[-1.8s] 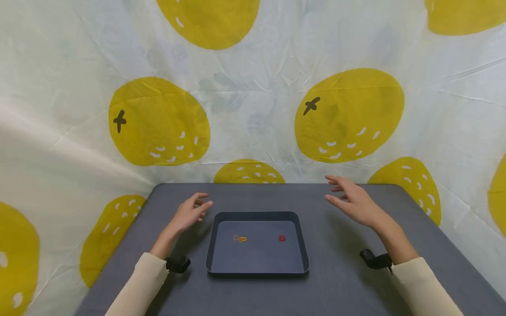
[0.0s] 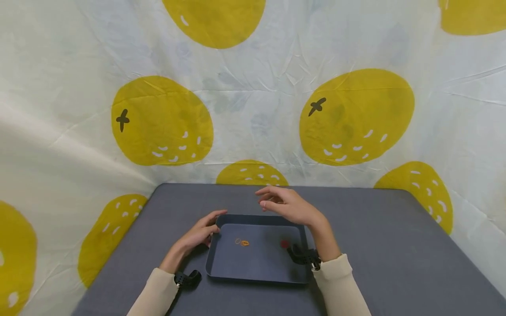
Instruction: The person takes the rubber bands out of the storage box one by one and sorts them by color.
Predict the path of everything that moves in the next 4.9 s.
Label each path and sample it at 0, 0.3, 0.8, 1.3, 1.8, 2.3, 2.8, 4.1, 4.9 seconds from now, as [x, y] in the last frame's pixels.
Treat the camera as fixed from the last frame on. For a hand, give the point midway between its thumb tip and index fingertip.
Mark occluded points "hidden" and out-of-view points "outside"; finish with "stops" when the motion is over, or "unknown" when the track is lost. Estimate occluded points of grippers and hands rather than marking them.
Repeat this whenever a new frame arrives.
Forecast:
right hand: [263, 201] [262, 201] [255, 205] [246, 214] [239, 226] [239, 237] [238, 240] [243, 241] [242, 237]

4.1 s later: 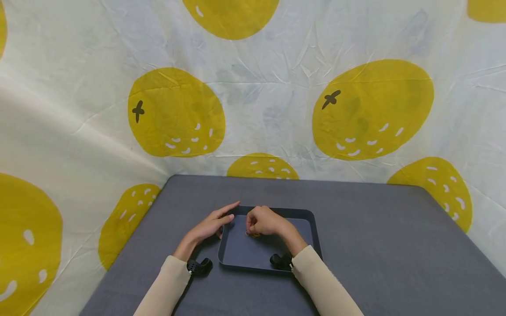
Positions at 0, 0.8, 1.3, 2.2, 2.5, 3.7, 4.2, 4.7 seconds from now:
yellow rubber band: [250, 233] [250, 229] [261, 219] [317, 206] [330, 207] [344, 217] [345, 216] [342, 221]
right hand: [253, 232] [253, 228] [264, 221] [324, 208] [337, 207] [352, 218] [353, 217] [348, 221]

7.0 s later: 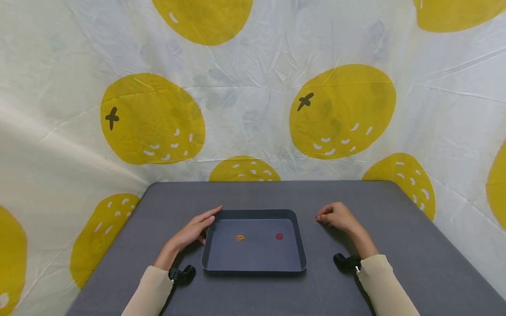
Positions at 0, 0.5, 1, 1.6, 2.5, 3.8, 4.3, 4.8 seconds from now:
right hand: [323, 220] [326, 215] [323, 210] [315, 207] [270, 209] [245, 234] [247, 238] [248, 238]

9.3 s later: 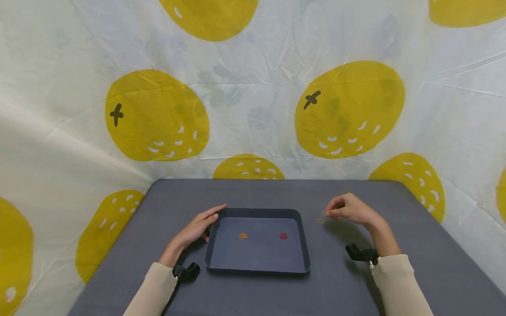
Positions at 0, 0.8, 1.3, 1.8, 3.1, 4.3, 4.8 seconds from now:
right hand: [332, 216] [338, 222] [337, 226] [337, 225] [338, 223] [327, 214] [321, 213]

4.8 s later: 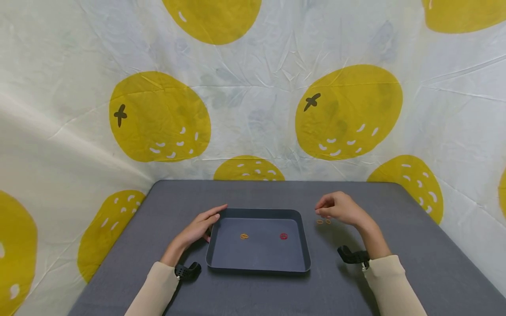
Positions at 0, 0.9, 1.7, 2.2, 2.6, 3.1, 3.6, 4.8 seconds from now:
right hand: [321, 213] [295, 213] [270, 215] [265, 217] [263, 220] [255, 227] [254, 230] [251, 237]

